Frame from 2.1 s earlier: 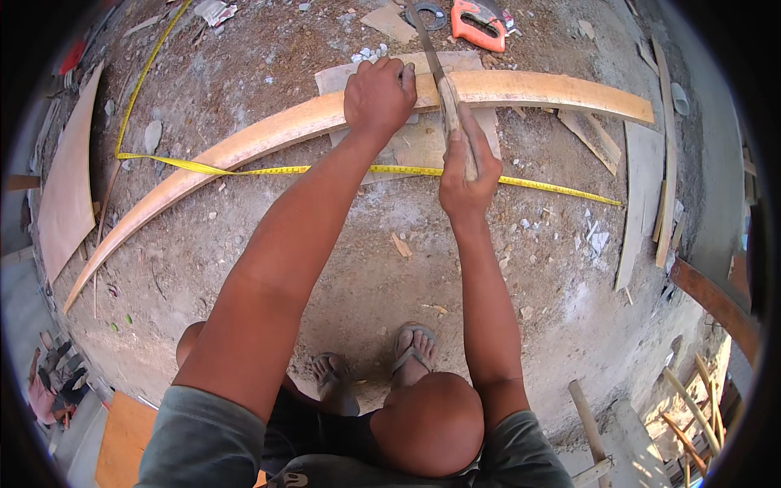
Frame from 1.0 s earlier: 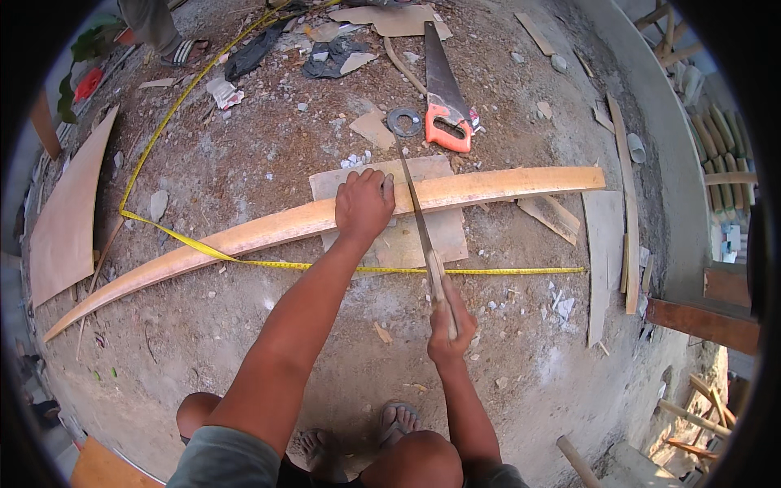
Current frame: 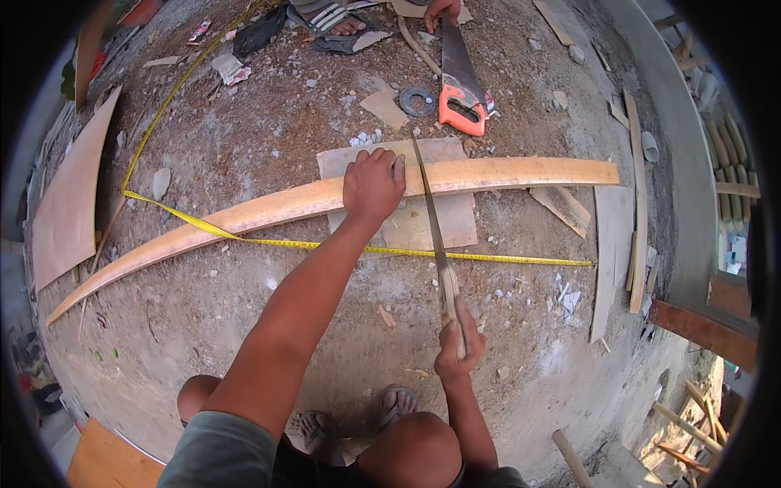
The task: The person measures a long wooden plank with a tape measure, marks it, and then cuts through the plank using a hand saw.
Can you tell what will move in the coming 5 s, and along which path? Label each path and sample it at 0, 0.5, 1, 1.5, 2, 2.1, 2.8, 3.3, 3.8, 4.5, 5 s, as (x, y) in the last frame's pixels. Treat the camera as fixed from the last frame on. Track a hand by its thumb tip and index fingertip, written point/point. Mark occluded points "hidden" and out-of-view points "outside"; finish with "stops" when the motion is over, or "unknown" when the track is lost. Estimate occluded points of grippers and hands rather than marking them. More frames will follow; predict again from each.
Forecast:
hand saw with wooden handle: (442, 259) (445, 266) (453, 279) (456, 294) (459, 293) (448, 272) (441, 189) (433, 201) (442, 224) (453, 264) (456, 245)
right hand: (459, 318)/(463, 290) (462, 331)/(467, 304) (462, 339)/(469, 313) (463, 358)/(469, 333) (464, 363)/(470, 336) (462, 333)/(467, 307) (452, 260)/(454, 235) (454, 277)/(456, 252) (457, 293)/(462, 268) (466, 320)/(470, 294) (467, 304)/(471, 277)

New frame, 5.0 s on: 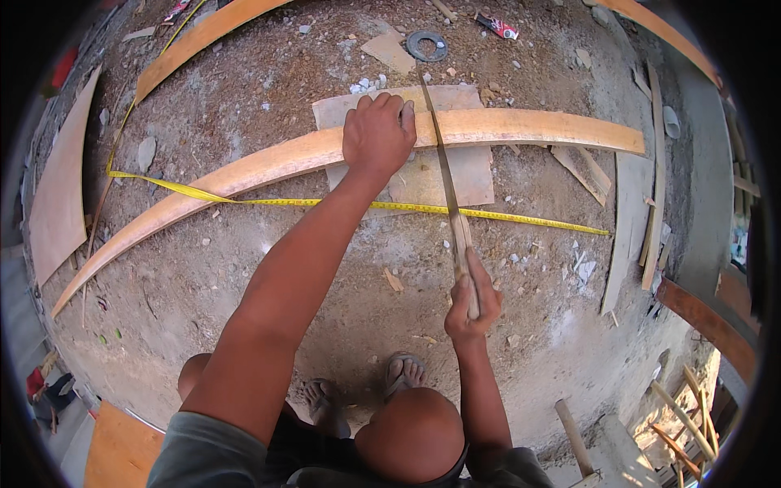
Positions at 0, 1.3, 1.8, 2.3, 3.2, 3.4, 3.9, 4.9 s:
hand saw with wooden handle: (453, 205) (438, 268) (436, 249) (440, 230) (456, 248) (448, 128) (549, 368) (564, 352)
long wooden plank: (317, 149) (317, 149) (317, 149) (317, 149) (317, 149) (317, 149) (317, 149) (218, 183)
left hand: (409, 110)/(397, 117) (399, 108)/(387, 117) (398, 116)/(386, 124) (403, 108)/(389, 116) (395, 109)/(382, 117) (406, 111)/(393, 118) (399, 106)/(388, 110) (344, 169)/(332, 120)
right hand: (466, 271)/(470, 241) (464, 336)/(471, 309) (463, 328)/(469, 300) (463, 310)/(468, 281) (453, 271)/(458, 241) (452, 203)/(455, 177) (496, 374)/(517, 361) (524, 139)/(513, 99)

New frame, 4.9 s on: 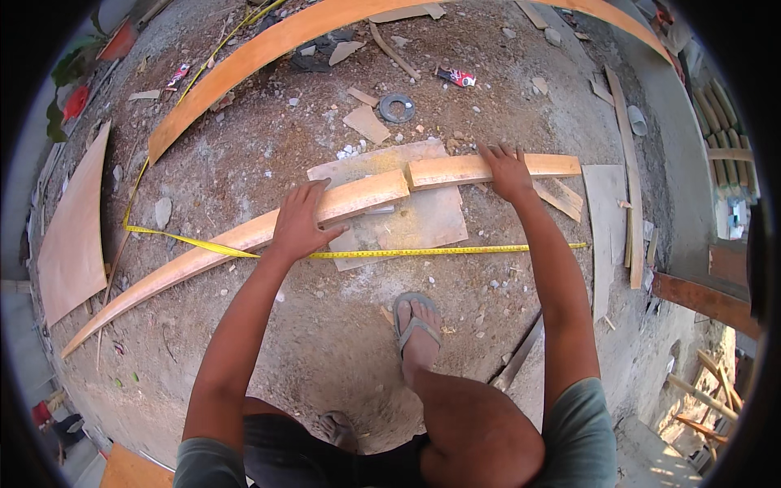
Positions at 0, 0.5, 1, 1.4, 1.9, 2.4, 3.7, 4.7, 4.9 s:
long wooden plank: (238, 240) (229, 244) (254, 240) (332, 202) (324, 226) (318, 208) (341, 196) stops
short wooden offcut: (494, 167) (470, 123) stops
yellow tape measure: (256, 255) (256, 255) (256, 255) (256, 255) (256, 255) (256, 255) (348, 262) (370, 219) (347, 195)
left hand: (340, 224)/(326, 182) (269, 251)/(258, 216) (285, 250)/(274, 220) (331, 224)/(325, 172) (321, 247)/(312, 215) (305, 234)/(298, 200) (402, 256)/(405, 232) (366, 215)/(349, 227) (346, 192)/(327, 203)
right hand: (495, 175)/(480, 140) (426, 144)/(410, 113) (380, 218)/(369, 193) (543, 176)/(532, 139) (536, 202)/(534, 175) (378, 218)/(403, 185) (534, 229)/(523, 221) (505, 189)/(492, 182) (500, 281)/(496, 278)

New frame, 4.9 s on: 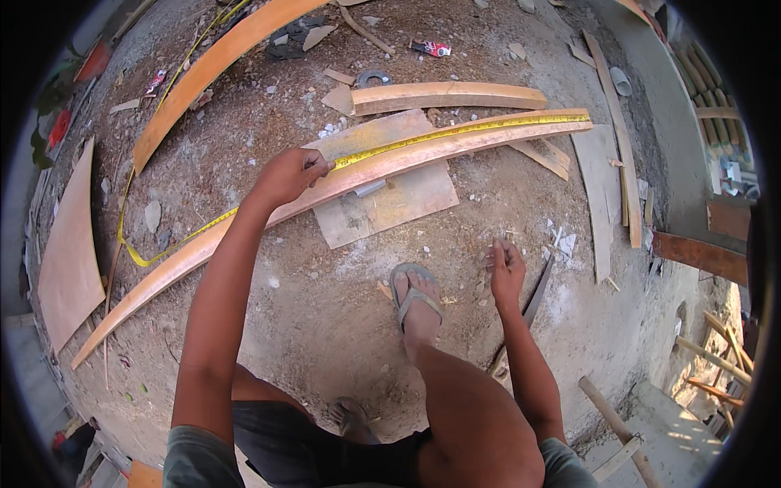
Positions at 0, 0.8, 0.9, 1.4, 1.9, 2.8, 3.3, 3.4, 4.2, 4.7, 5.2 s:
hand saw with wooden handle: (527, 315) (511, 345) (516, 353) (449, 257) (425, 243) (418, 246) (415, 233) (413, 230) (424, 232) (428, 241) (432, 239)
yellow tape measure: (330, 166) (323, 183) (323, 185) (319, 183) (318, 181) (319, 180) (333, 204) (323, 197) (267, 264) stops
left hand: (329, 168)/(311, 182) (331, 171)/(308, 182) (330, 175)/(306, 184) (328, 176)/(304, 188) (329, 176)/(303, 187) (329, 176)/(305, 190) (334, 210)/(325, 204) (325, 201)/(314, 197) (372, 164)/(368, 158) (385, 146)/(375, 149) (386, 142)/(374, 144)
right hand: (493, 246)/(489, 244) (482, 379)/(492, 376) (486, 382)/(495, 380) (473, 311)/(473, 310) (449, 293)/(451, 295) (447, 293)/(450, 300) (461, 259)/(464, 266) (463, 246)/(467, 256) (457, 290)/(461, 294) (446, 302)/(455, 308) (445, 291)/(457, 282)

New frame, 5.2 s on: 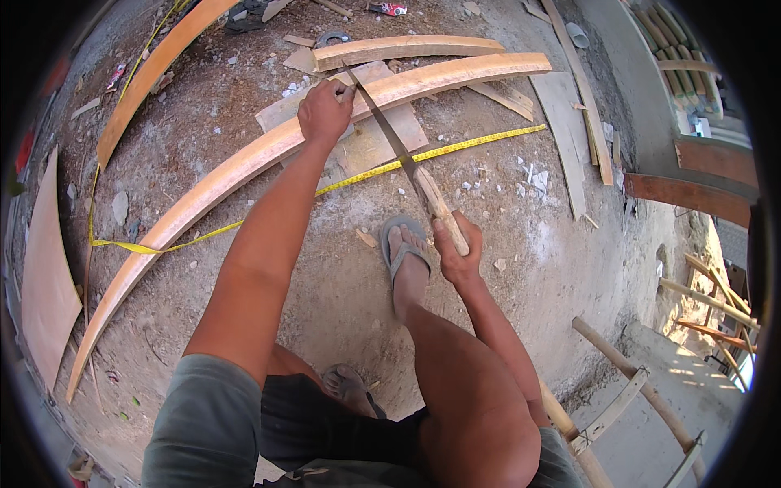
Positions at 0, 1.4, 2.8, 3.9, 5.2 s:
hand saw with wooden handle: (410, 168) (378, 108) (385, 131) (378, 116) (371, 108)
left hand: (353, 90)/(341, 95) (353, 92)/(345, 98) (354, 94)/(342, 98) (353, 92)/(342, 97) (348, 131)/(333, 94)
right hand: (429, 231)/(440, 221) (395, 157)/(395, 164) (407, 190)/(412, 201) (402, 173)/(404, 182) (389, 160)/(391, 165)

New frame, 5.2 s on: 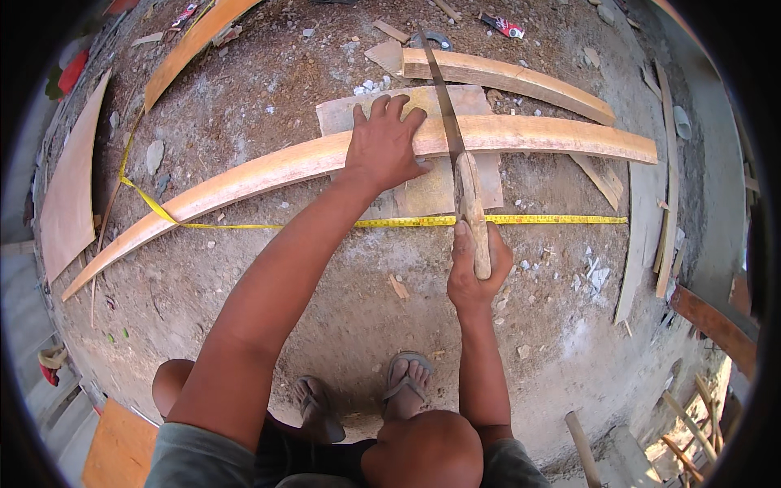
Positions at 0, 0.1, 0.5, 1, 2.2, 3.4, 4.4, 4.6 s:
hand saw with wooden handle: (458, 152) (461, 155) (468, 233) (470, 230) (463, 146) (465, 264) (475, 257) (467, 209)
left hand: (423, 161)/(419, 112) (425, 166)/(418, 119) (425, 168)/(413, 125) stops
right hand: (459, 226)/(459, 232) (460, 228)/(460, 235) (463, 311)/(464, 316) (466, 306)/(463, 306) (463, 233)/(463, 245) (458, 333)/(461, 333) (467, 332)/(469, 333) (466, 287)/(469, 300)

